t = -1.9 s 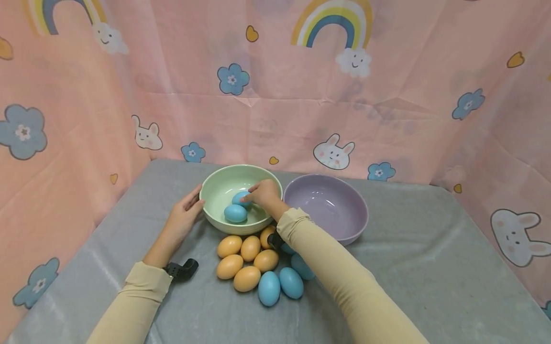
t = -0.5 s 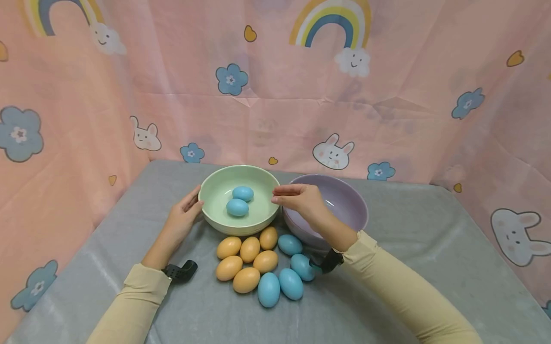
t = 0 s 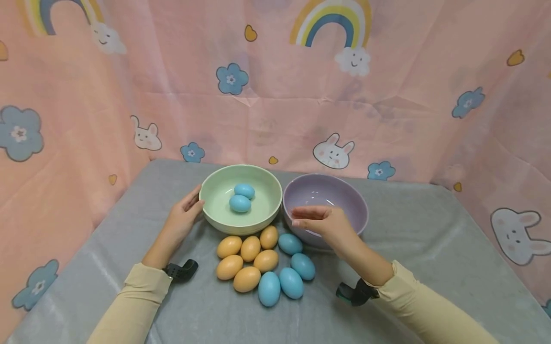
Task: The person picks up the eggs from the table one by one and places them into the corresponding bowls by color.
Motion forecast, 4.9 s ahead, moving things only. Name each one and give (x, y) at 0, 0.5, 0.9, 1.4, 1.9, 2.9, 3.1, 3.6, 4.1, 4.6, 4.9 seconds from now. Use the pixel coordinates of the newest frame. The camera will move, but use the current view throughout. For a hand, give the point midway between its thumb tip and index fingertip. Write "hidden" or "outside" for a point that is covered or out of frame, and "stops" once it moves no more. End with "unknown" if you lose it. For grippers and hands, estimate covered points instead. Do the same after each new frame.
blue egg: (303, 267) (303, 267) (303, 267) (303, 267) (303, 267) (303, 266) (303, 266) (302, 265) (306, 261) (298, 249) (293, 240)
right hand: (300, 215) (315, 234) (319, 246) (321, 254) (321, 259) (316, 261) (314, 261) (311, 262) (314, 256) (308, 244) (303, 234)

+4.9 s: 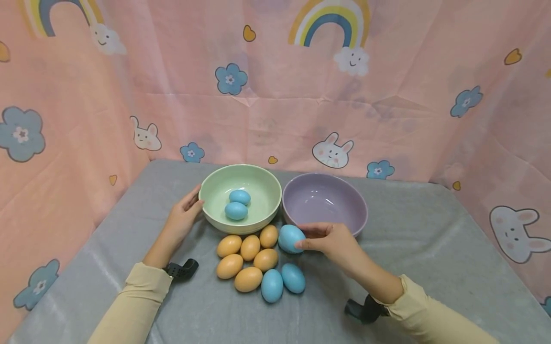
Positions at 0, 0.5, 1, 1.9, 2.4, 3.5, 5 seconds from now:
blue egg: (292, 239) (278, 220) (263, 198) (244, 177) (232, 176) (222, 192) (223, 207)
right hand: (302, 233) (288, 215) (273, 195) (254, 173) (241, 173) (230, 190) (232, 202)

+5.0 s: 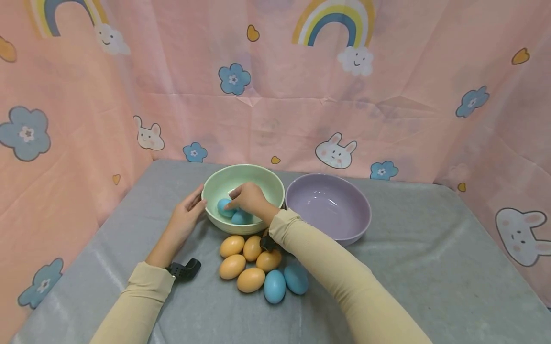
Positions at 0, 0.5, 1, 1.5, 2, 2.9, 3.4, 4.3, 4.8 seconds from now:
blue egg: (296, 279) (296, 279) (296, 279) (296, 279) (296, 279) (296, 279) (296, 279) (296, 279) (294, 258)
right hand: (235, 202) (246, 193) (266, 202) (284, 218) (301, 236) (311, 264) (308, 274) (306, 274) (304, 254)

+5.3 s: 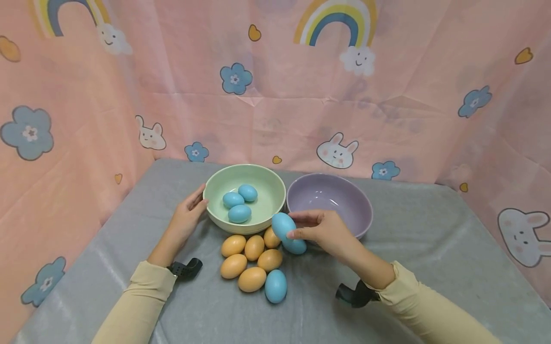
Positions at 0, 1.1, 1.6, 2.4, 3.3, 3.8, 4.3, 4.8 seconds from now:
blue egg: (284, 227) (242, 196) (228, 198) (222, 202) (229, 209) stops
right hand: (295, 223) (252, 193) (236, 196) (230, 200) (237, 206) (249, 195) (272, 198) (292, 213)

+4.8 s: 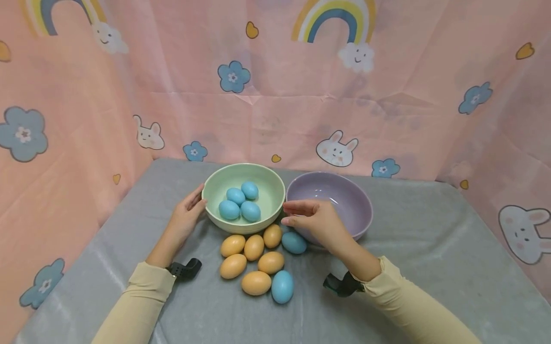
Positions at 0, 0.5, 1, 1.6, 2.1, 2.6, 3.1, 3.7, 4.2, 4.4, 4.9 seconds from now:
right hand: (291, 212) (300, 236) (307, 247) (311, 254) (310, 252) (307, 252) (305, 252) (303, 252) (299, 248) stops

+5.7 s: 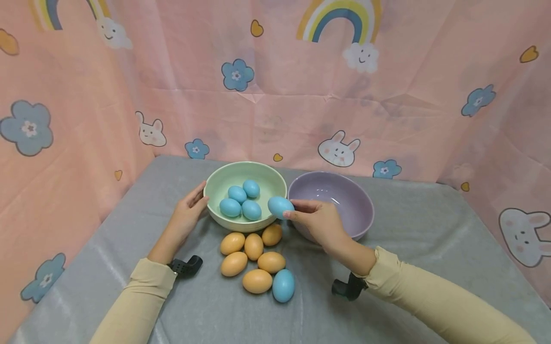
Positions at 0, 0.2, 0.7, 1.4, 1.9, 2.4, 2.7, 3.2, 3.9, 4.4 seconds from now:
blue egg: (281, 207) (277, 199) (263, 189) (253, 189) (252, 197) (251, 201) stops
right hand: (294, 207) (290, 197) (275, 187) (265, 188) (262, 194) (261, 198) (261, 195) (270, 200) (293, 246) (297, 262)

